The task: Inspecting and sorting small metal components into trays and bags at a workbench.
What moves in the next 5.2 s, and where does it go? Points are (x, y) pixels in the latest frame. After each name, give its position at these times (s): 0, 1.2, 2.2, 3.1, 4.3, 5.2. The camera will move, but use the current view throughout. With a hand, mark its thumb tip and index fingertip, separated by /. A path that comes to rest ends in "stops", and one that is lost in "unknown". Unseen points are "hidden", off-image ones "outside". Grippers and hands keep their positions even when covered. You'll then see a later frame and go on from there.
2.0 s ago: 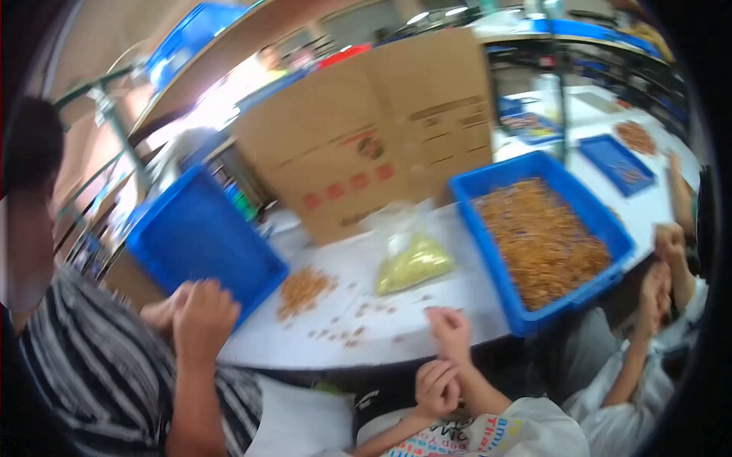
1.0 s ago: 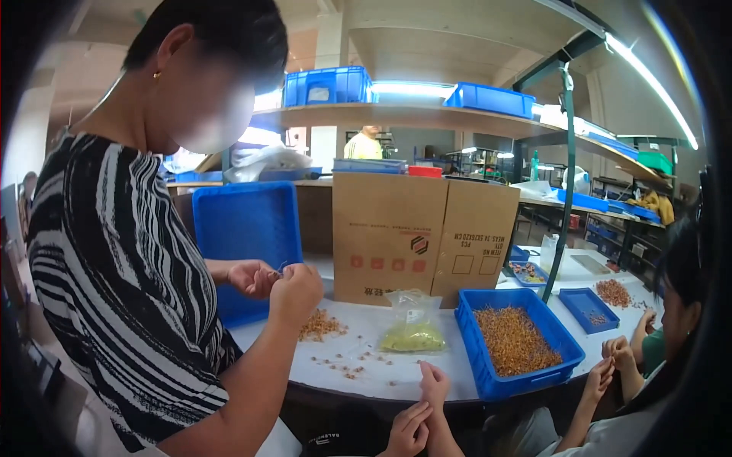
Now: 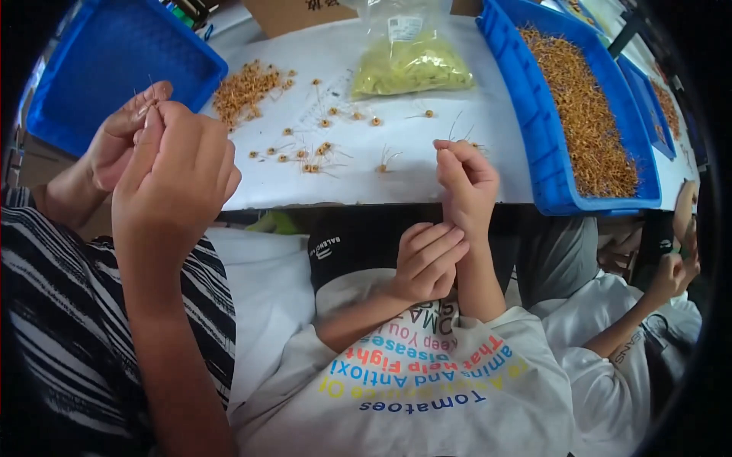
small orange component with wire leads: hidden hidden (293, 83) (308, 74) (333, 137) (378, 182)
left hand: (449, 254)/(465, 244) (445, 252)/(458, 240) (445, 263)/(457, 251) (450, 264)/(462, 253) (450, 274)/(464, 262) (476, 292)/(483, 289)
right hand: (436, 158)/(434, 152) (377, 143)/(380, 133) (306, 82)/(306, 80) (319, 75)/(325, 71) (344, 147)/(341, 142) (387, 189)/(386, 185)

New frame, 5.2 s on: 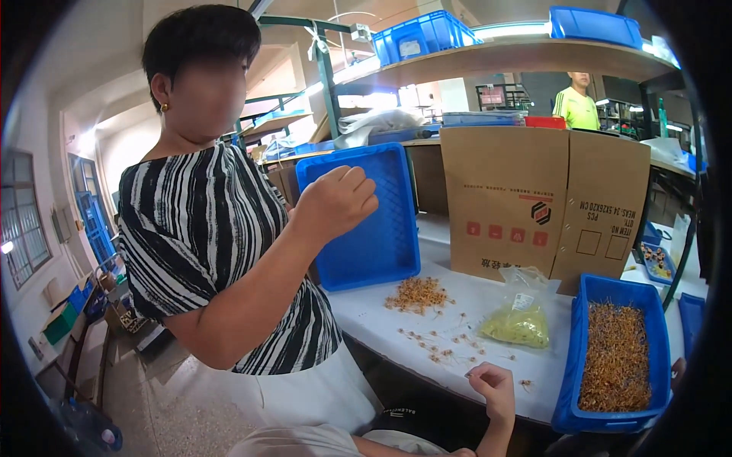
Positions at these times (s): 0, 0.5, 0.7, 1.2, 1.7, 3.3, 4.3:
left hand: outside outside outside outside outside outside (459, 379)/(467, 369)

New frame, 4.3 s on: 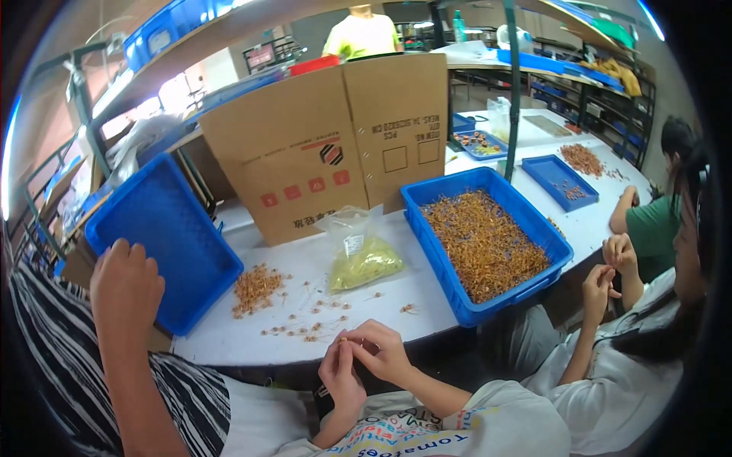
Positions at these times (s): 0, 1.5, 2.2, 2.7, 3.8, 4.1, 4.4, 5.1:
small orange component with wire leads: (344, 339) (364, 392) (368, 391) (368, 389) (371, 389) (364, 391) (365, 394) (377, 395)
left hand: (347, 346)/(347, 334) (365, 396)/(368, 397) (368, 395)/(370, 397) (367, 393)/(370, 395) (367, 393)/(373, 395) (364, 397)/(369, 398) (365, 398)/(369, 398) (378, 385)/(381, 389)
right hand: (351, 347)/(346, 339) (280, 285)/(260, 260) (259, 65)/(282, 59) (242, 72)/(267, 60) (254, 190)/(286, 151) (275, 290)/(286, 241) (305, 366)/(299, 320) (354, 376)/(353, 335)

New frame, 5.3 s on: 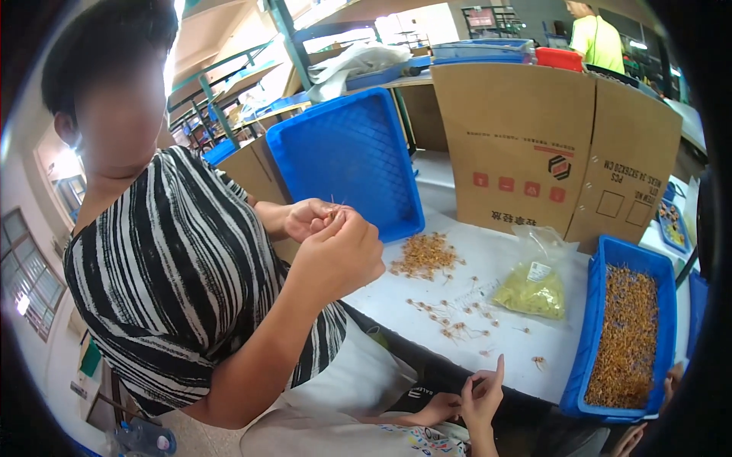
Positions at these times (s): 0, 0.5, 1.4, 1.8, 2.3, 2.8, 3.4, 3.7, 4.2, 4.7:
small orange component with wire leads: (456, 405) (469, 406) (475, 415) (486, 426) (488, 432) (478, 417) (482, 414) (483, 414) (485, 416) (476, 417)
left hand: (462, 405)/(461, 409) (467, 409)/(463, 415) (473, 419)/(468, 423) (479, 428)/(476, 431) (481, 435)/(478, 437) (474, 420)/(472, 422) (479, 417)/(477, 421) (480, 416)/(477, 420) (479, 419)/(476, 422) (475, 420)/(471, 425)
right hand: (470, 385)/(501, 356) (491, 394)/(520, 372) (507, 411)/(530, 401) (520, 427)/(540, 421) (519, 441)/(543, 433) (509, 436)/(531, 428) (514, 430)/(530, 417) (518, 428)/(531, 416) (508, 436)/(518, 423) (614, 299)/(660, 254)

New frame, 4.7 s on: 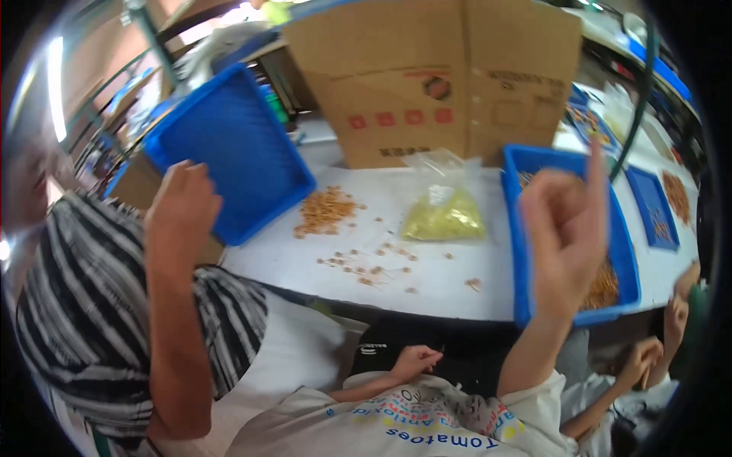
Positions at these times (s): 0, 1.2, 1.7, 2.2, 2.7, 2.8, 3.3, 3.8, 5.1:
small orange component with wire leads: (440, 353) (446, 349) (438, 349) (435, 350) (442, 352) (440, 356) (414, 358) (424, 351) (409, 309)
left hand: (440, 357)/(439, 361) (444, 351)/(442, 356) (440, 355)/(438, 360) (437, 355)/(436, 360) (438, 356)/(438, 360) (436, 359)/(437, 362) (411, 363)/(411, 365) (419, 361)/(421, 359) (403, 316)/(406, 315)
right hand: (527, 208)/(579, 147) (522, 155)/(572, 123) (416, 321)/(428, 289) (429, 345)/(440, 318) (443, 352)/(451, 331) (445, 354)/(453, 332) (445, 358)/(453, 337) (421, 360)/(421, 345) (418, 302)/(416, 302)

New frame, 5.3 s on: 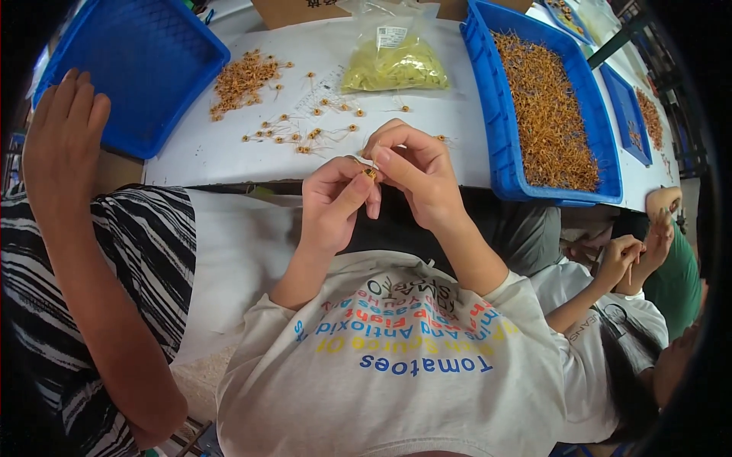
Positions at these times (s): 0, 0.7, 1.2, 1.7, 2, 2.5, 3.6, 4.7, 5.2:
small orange component with wire leads: (371, 171) (369, 162) (380, 162) (391, 161) (399, 170) (412, 185) (419, 182) (428, 203) (427, 221)
left hand: (364, 181)/(368, 182) (363, 174)/(365, 172) (376, 176)/(376, 172) (386, 174)/(386, 171) (395, 183)/(395, 181) (406, 195)/(404, 197) (412, 191)/(415, 194) (417, 207)/(417, 209) (421, 227)/(418, 228)
right hand: (377, 159)/(375, 160) (388, 152)/(383, 142) (396, 167)/(394, 161) (412, 171)/(409, 170) (415, 169)/(411, 167) (423, 173)/(421, 172) (430, 177)/(430, 172) (435, 208)/(438, 203) (435, 225)/(436, 220)

